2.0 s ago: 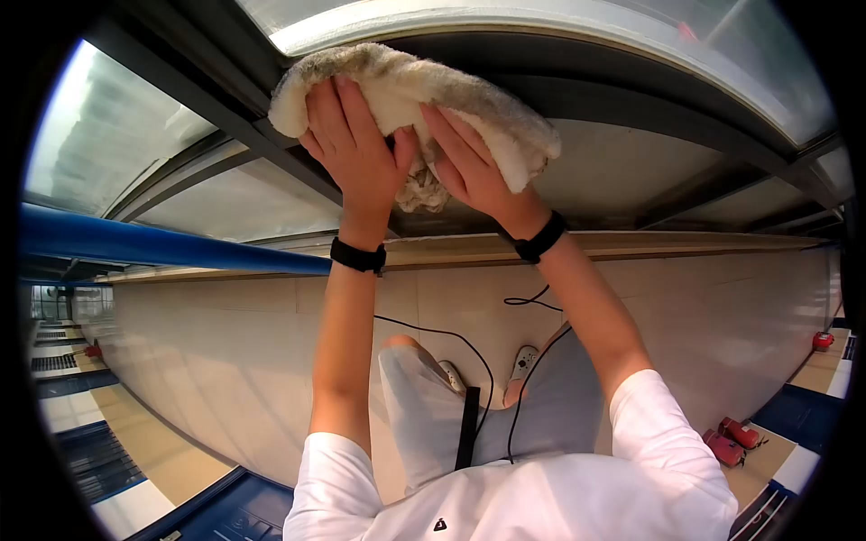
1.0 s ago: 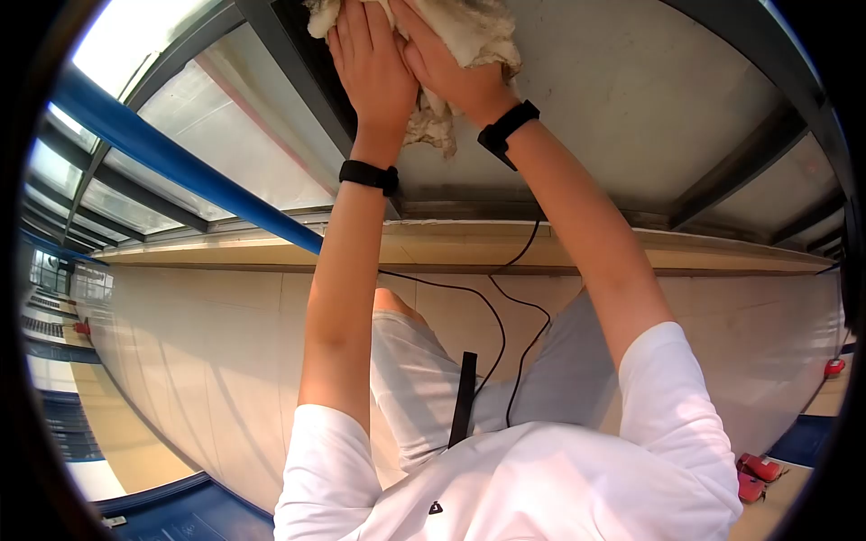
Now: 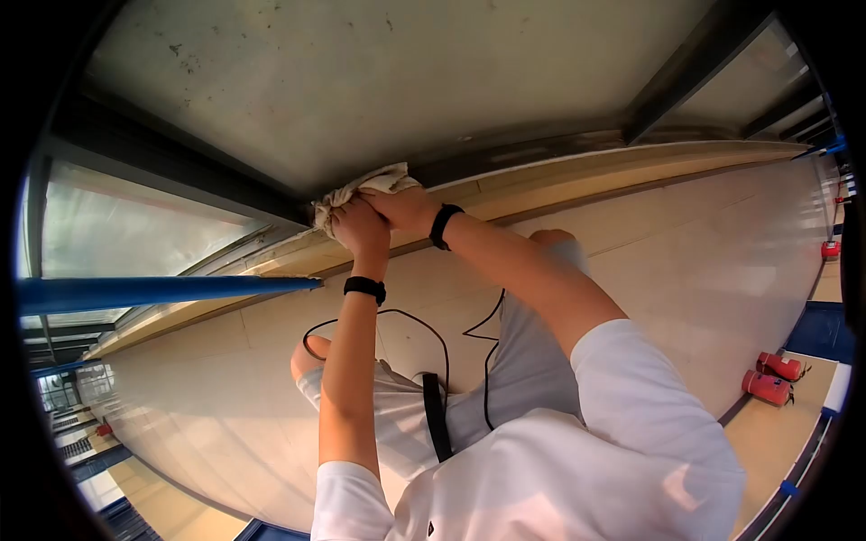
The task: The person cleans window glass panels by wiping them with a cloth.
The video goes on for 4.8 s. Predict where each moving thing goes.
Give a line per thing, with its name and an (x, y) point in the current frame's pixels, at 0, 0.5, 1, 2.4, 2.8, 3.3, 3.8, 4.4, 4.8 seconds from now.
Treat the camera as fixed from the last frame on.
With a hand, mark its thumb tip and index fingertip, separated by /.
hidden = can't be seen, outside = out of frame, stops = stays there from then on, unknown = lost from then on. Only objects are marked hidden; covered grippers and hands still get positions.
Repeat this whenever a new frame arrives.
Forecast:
dirty cream cleaning cloth: (365, 189) (416, 182) (341, 24) outside (567, 64) (704, 10) (635, 111) (557, 146) (453, 168)
left hand: (376, 209)/(354, 201) (423, 199)/(399, 181) (339, 37)/(291, 8) outside (545, 71)/(543, 35) unknown
right hand: (372, 215)/(354, 197) (429, 204)/(413, 179) (338, 26)/outside (569, 3)/outside (574, 75)/(579, 40) unknown

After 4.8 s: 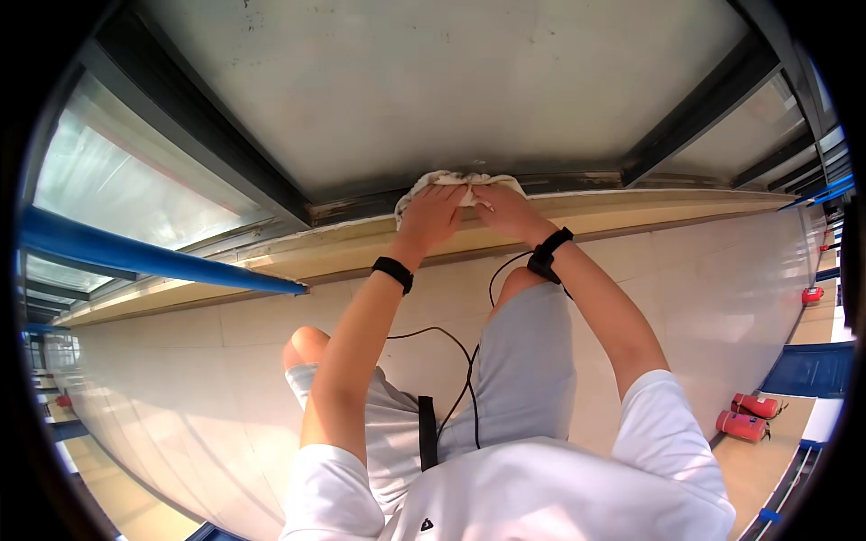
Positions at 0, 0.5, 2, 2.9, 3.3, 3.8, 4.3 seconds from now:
dirty cream cleaning cloth: (463, 188) (461, 98) outside (462, 36) (449, 79) (468, 101) (476, 21)
left hand: (456, 211)/(466, 187) (455, 111)/(441, 62) outside outside (318, 16)/(314, 16) (376, 76)/(371, 73) (344, 0)/outside
right hand: (481, 208)/(474, 194) (489, 118)/(486, 65) outside outside outside (543, 30)/(536, 36) outside/(573, 11)

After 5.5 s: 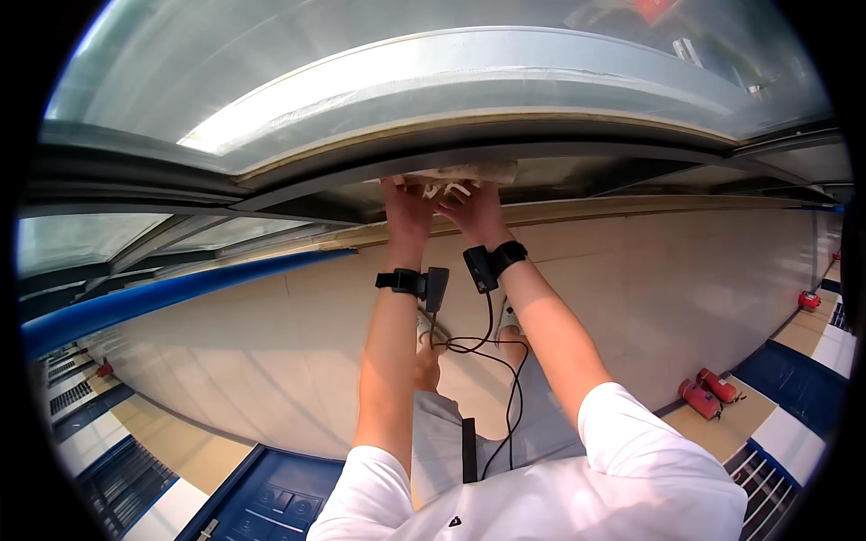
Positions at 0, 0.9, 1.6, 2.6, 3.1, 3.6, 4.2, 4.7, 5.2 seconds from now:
dirty cream cleaning cloth: (449, 177) (416, 197) (421, 195) (512, 344) (510, 328) (646, 293) (466, 362) (469, 350) (547, 371)
left hand: (380, 169)/(406, 161) (368, 201)/(388, 187) (373, 200)/(395, 186) (435, 338)/(462, 313) (422, 362)/(449, 312) (579, 317)/(587, 260) (409, 370)/(415, 333) (424, 352)/(440, 323) (527, 373)/(507, 309)
right hand: (482, 171)/(456, 176) (452, 184)/(431, 183) (467, 183)/(441, 182) (694, 295)/(673, 283) unknown

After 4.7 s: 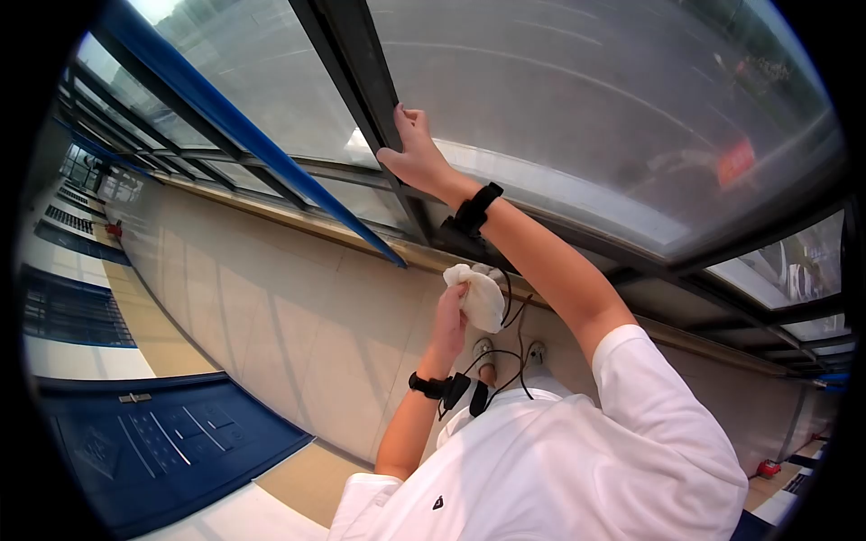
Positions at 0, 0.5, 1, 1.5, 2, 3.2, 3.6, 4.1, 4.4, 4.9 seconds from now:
dirty cream cleaning cloth: (479, 296) (510, 305) (671, 397) (760, 431) hidden hidden hidden hidden hidden hidden
left hand: (461, 285)/(472, 280) (502, 292)/(504, 276) (661, 387)/(662, 377) (750, 408)/(756, 394) unknown
right hand: (382, 150)/(400, 104) (541, 277)/(542, 249) (682, 414)/(689, 404) (779, 432)/(785, 412) unknown

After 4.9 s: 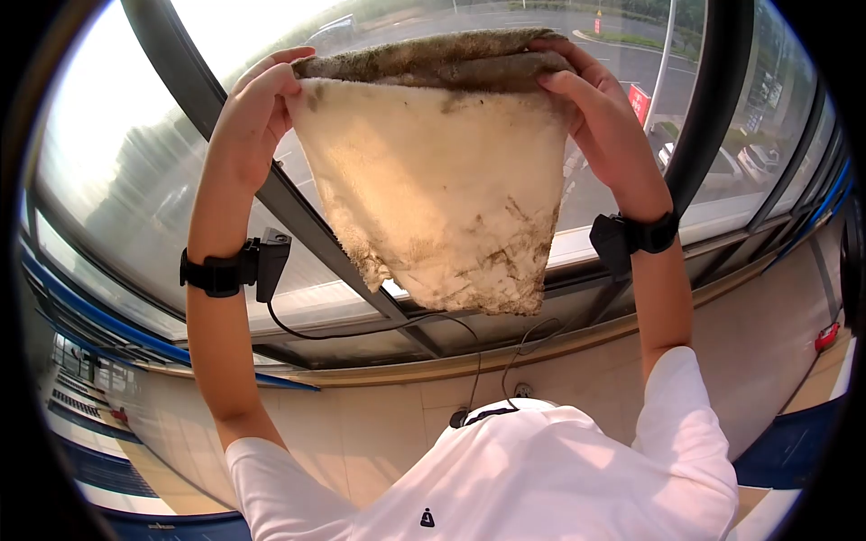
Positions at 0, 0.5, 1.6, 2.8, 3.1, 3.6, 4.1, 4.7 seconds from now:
dirty cream cleaning cloth: (440, 169) (419, 109) (385, 52) outside outside outside outside outside
left hand: (293, 78)/(316, 57) (282, 61)/(275, 31) (204, 19)/(231, 11) outside outside outside unknown
right hand: (551, 77)/(529, 46) (544, 1)/outside outside outside unknown

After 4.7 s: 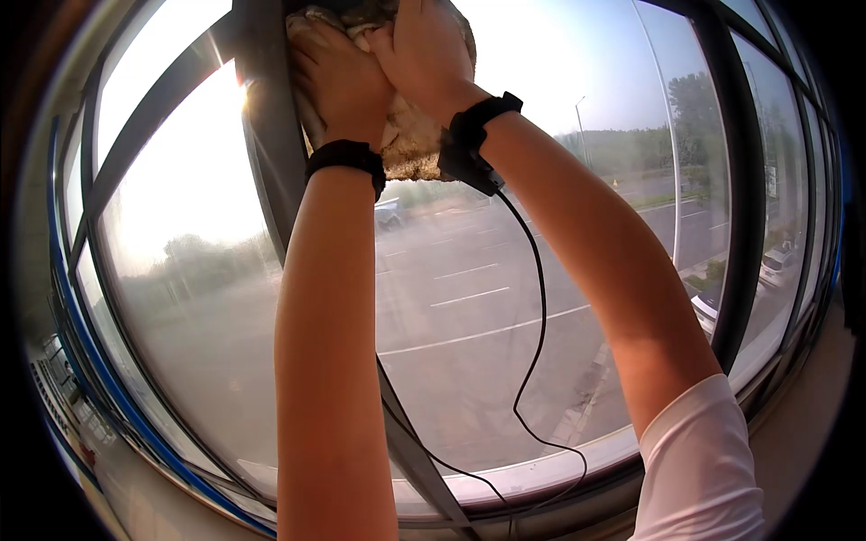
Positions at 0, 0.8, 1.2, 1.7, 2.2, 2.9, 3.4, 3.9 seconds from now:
dirty cream cleaning cloth: (395, 101) (412, 132) (390, 109) (475, 34) (652, 35) (682, 89) (692, 129) (664, 126)
left hand: (380, 34)/(313, 20) (371, 26)/(323, 11) (367, 46)/(320, 25) (459, 2)/outside outside (695, 51)/(694, 8) (710, 86)/(701, 46) (677, 77)/(656, 49)
right hand: (391, 6)/outside (388, 24)/outside (371, 31)/(394, 2) outside outside (697, 34)/(709, 9) (700, 81)/(706, 71) (670, 81)/(675, 66)

